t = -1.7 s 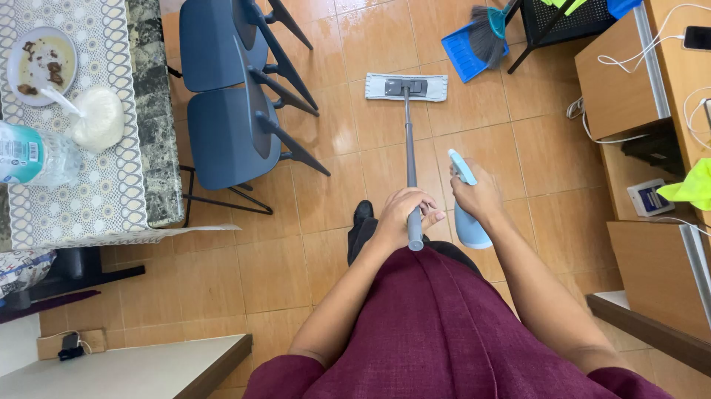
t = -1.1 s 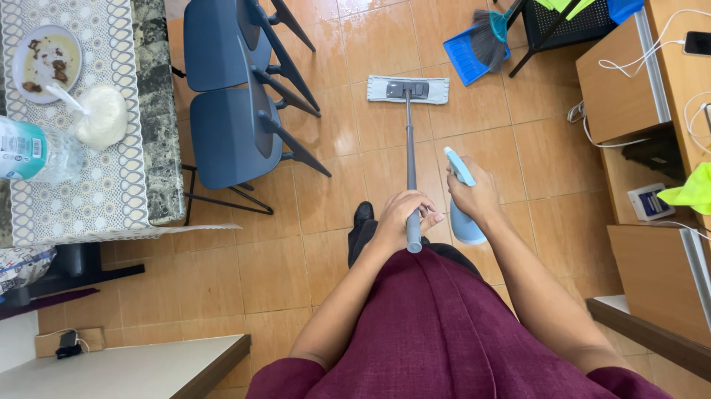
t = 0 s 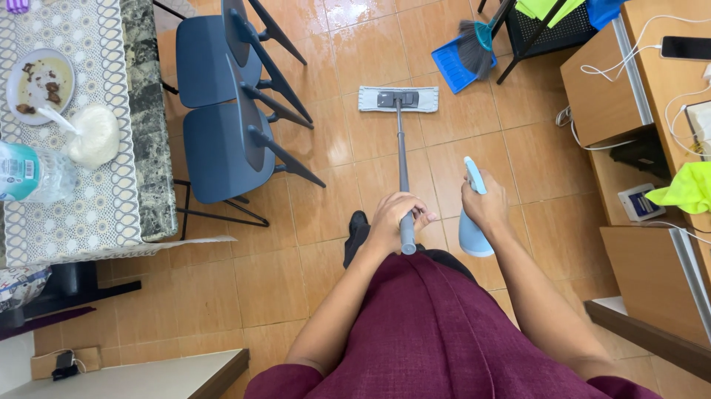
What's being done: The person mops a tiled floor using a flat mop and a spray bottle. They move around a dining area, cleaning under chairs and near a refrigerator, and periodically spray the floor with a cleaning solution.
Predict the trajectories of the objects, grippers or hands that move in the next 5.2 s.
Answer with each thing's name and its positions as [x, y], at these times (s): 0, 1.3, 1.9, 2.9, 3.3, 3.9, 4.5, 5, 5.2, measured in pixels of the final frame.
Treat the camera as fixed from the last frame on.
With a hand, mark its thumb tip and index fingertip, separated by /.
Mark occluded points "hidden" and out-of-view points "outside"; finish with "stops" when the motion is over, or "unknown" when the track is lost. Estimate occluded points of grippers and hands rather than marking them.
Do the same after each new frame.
grey flat mop: [401, 142] outside outside outside outside [375, 53] [355, 33] [334, 0] outside
light blue spray bottle: [474, 218] outside outside hidden hidden hidden hidden hidden hidden
left hand: [435, 219]/[422, 215] outside outside outside [417, 16]/[401, 14] [394, 122]/[385, 122] [381, 100]/[367, 100] [369, 66]/[357, 67] [360, 61]/[348, 60]
right hand: [468, 182]/[468, 175] outside outside outside outside [404, 101]/[403, 122] [396, 70]/[385, 99] [373, 18]/[365, 49] [340, 11]/[337, 39]

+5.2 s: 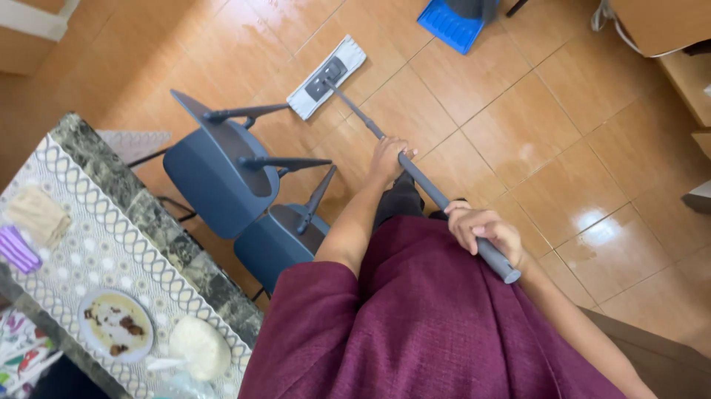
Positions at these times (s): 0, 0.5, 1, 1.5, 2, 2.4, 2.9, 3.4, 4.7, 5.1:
grey flat mop: [372, 126] [334, 103] [273, 12] outside outside outside outside outside outside outside
left hand: [418, 152]/[404, 157] [388, 129]/[375, 131] [342, 68]/[330, 70] [323, 18]/[307, 14] [273, 3]/outside [370, 43]/[365, 34] [317, 2]/outside [407, 73]/[426, 44] [332, 33]/[365, 26] outside
right hand: [480, 228]/[480, 247] [421, 192]/[428, 210] [346, 67]/[359, 94] outside outside [353, 12]/[360, 12] outside [422, 50]/[426, 45] outside outside

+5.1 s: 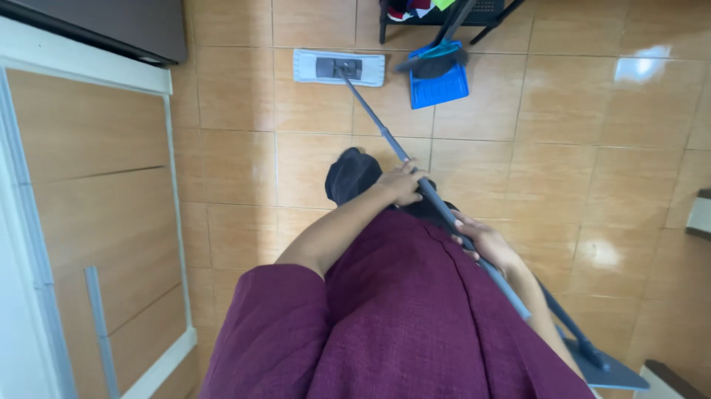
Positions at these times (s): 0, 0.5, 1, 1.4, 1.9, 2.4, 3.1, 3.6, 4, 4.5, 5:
grey flat mop: [387, 134] [331, 84] [316, 97] [302, 202] [282, 120] [255, 118] [210, 208] [188, 143] [178, 129] [172, 252] [161, 133]
left hand: [418, 197]/[424, 171] [354, 167]/[363, 140] [334, 162]/[348, 136] [303, 269]/[324, 248] [284, 190]/[303, 157] [255, 196]/[273, 168] [205, 263]/[229, 256] [191, 199]/[214, 188] [184, 181]/[209, 172] [151, 314]/[180, 315] [159, 185]/[188, 171]
right hand: [459, 224]/[448, 209] [362, 187]/[367, 175] [335, 189]/[337, 177] [296, 322]/[305, 299] [275, 215]/[288, 199] [224, 223]/[243, 211] [179, 316]/[197, 298] [162, 239]/[183, 227] [147, 219]/[167, 209] [119, 373]/[143, 359] [131, 222]/[146, 220]

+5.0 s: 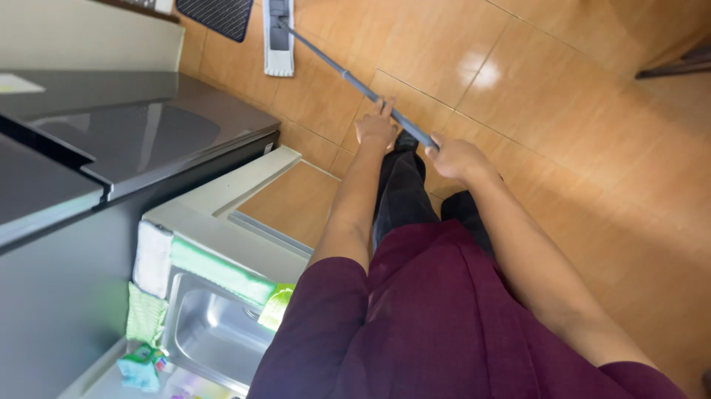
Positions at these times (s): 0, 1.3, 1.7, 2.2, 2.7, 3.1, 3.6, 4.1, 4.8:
grey flat mop: [350, 79] [593, 183] [466, 120] outside outside outside outside outside outside
left hand: [396, 136]/[396, 99] [566, 199]/[566, 184] [486, 150]/[478, 137] [697, 255]/[688, 240] [672, 234]/[662, 225] [690, 222]/[676, 214] [643, 213]/[634, 206] outside [696, 291]/[685, 279]
right hand: [433, 150]/[435, 144] outside outside outside outside outside outside outside outside

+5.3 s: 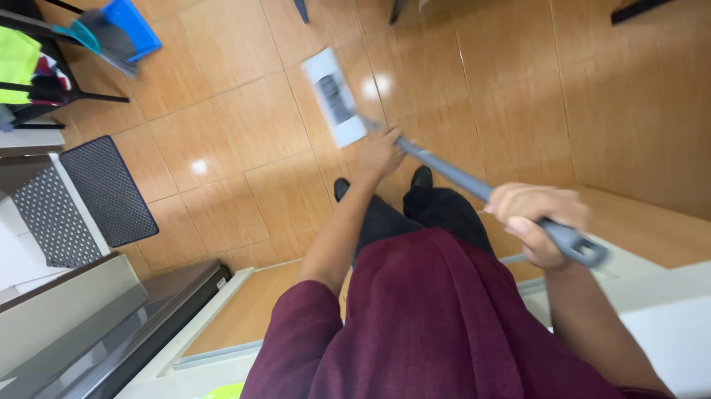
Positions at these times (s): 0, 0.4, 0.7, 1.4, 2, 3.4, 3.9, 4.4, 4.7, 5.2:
grey flat mop: [375, 129] [393, 122] [388, 136] [188, 228] [158, 90] outside [23, 12] [89, 136] [114, 93] [76, 175]
left hand: [413, 142]/[401, 133] [435, 138]/[426, 140] [442, 153]/[431, 148] [257, 204]/[254, 205] [239, 77]/[235, 71] outside [141, 68]/[143, 66] [160, 186]/[157, 181] [144, 142]/[156, 140] [92, 209]/[102, 204]
right hand: [509, 221]/[511, 229] [502, 246]/[503, 250] [421, 270]/[434, 275] [231, 273]/[233, 269] [148, 27]/[165, 36] outside outside outside outside outside

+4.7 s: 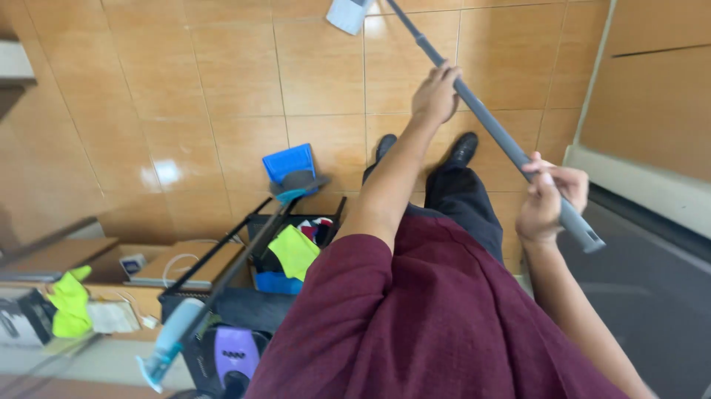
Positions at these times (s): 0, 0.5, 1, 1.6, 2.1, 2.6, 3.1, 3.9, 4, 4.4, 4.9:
grey flat mop: [424, 44] [514, 110] [420, 159] [561, 275] [405, 227] [522, 263] [356, 152] [294, 65] [270, 54] [184, 18] [88, 10]
left hand: [457, 92]/[461, 76] [517, 171]/[522, 150] [454, 187]/[452, 185] [559, 295]/[554, 286] [433, 231]/[423, 229] [544, 285]/[542, 277] [392, 180]/[395, 160] [373, 93]/[364, 78] [353, 79]/[345, 66] [282, 25]/[276, 39] [198, 19]/[174, 5]
right hand: [551, 176]/[555, 178] [546, 276]/[544, 277] [551, 298]/[545, 292] outside [493, 355]/[492, 354] outside [445, 269]/[444, 266] [395, 150]/[390, 154] [384, 114]/[380, 117] [264, 33]/[253, 25] outside

